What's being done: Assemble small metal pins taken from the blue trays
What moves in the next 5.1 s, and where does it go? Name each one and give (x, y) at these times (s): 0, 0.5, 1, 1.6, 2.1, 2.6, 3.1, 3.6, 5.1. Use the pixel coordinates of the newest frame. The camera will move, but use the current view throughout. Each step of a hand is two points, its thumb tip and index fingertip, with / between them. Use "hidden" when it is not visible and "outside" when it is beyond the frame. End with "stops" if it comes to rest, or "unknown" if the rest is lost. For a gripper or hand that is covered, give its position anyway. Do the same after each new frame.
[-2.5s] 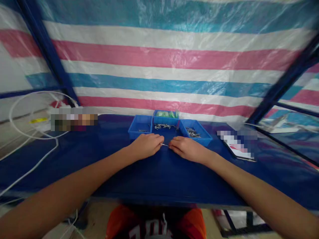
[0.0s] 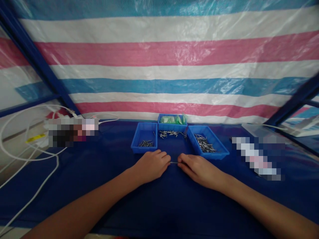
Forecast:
left hand: (169, 164)/(166, 165) (170, 166)/(166, 166) (169, 166)/(166, 166) (170, 165)/(168, 166) (170, 166)/(167, 166) (169, 169)/(167, 168) (169, 166)/(167, 166) (173, 168)/(175, 167) (168, 167)/(166, 168)

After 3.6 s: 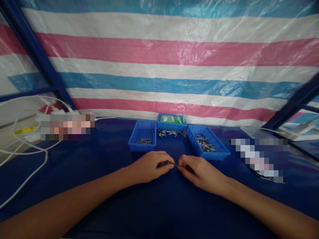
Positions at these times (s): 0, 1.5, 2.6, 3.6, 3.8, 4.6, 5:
left hand: (173, 167)/(175, 166) (167, 166)/(165, 167) stops

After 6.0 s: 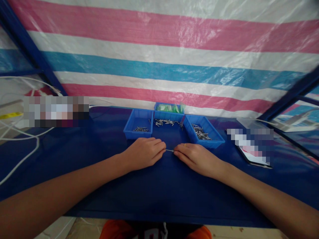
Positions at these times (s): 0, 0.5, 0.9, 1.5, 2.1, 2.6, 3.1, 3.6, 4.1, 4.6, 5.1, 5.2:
small silver metal pin: (169, 150) (170, 152) (169, 152) (170, 152) (170, 156) (172, 158) (170, 153) (171, 150) (171, 152) (171, 150) stops
left hand: (165, 151)/(162, 151) (164, 152)/(162, 152) (163, 153)/(161, 153) (163, 153)/(160, 154) (160, 175)/(168, 165) (165, 164)/(166, 167) (168, 150)/(161, 162) (166, 149)/(165, 157) (168, 153)/(167, 156) (167, 150)/(165, 153) (165, 148)/(163, 151) (166, 147)/(163, 150)
right hand: (176, 153)/(175, 156) (176, 155)/(176, 156) (175, 156)/(176, 157) (176, 154)/(176, 156) (175, 157)/(175, 159) (176, 163)/(176, 163) (175, 158)/(177, 159) (176, 155)/(176, 159) (176, 154)/(177, 156) (176, 152)/(176, 156) (176, 154)/(175, 155) (176, 152)/(173, 154)

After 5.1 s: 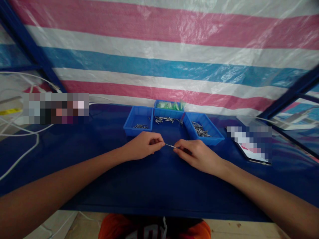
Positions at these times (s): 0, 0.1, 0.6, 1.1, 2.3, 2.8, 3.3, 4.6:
small silver metal pin: (170, 145) (170, 144) (170, 147) (170, 144) (179, 122) (181, 127) stops
small silver metal pin: hidden hidden hidden hidden hidden (173, 125) (172, 129) (170, 152)
left hand: (165, 145)/(163, 148) (165, 144)/(163, 147) (165, 148)/(164, 149) (162, 147)/(161, 148) (160, 149)/(157, 149) (160, 150)/(157, 149) (160, 150)/(158, 149) (165, 153)/(163, 151)
right hand: (175, 151)/(174, 151) (176, 149)/(173, 151) (177, 150)/(175, 151) (177, 147)/(175, 148) (180, 132)/(179, 134) (172, 137)/(173, 135) (169, 142)/(169, 141) (175, 155)/(174, 156)

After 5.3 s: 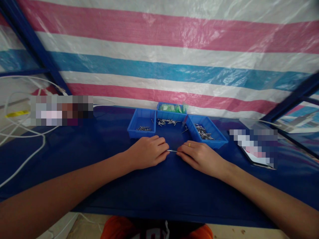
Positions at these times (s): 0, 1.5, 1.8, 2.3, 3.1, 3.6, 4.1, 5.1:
small silver metal pin: (172, 151) (172, 155) (174, 155) (173, 150) (176, 156) (174, 148) stops
left hand: (169, 153)/(165, 151) (168, 156)/(167, 156) (172, 158)/(169, 155) (166, 152)/(162, 153) (171, 160)/(170, 159) (168, 151)/(164, 152) stops
right hand: (179, 154)/(177, 154) (178, 162)/(174, 158) (178, 159)/(176, 157) (180, 153)/(179, 153) (181, 156)/(182, 156) (182, 151)/(180, 151) (180, 153)/(180, 154) (180, 153)/(182, 155)

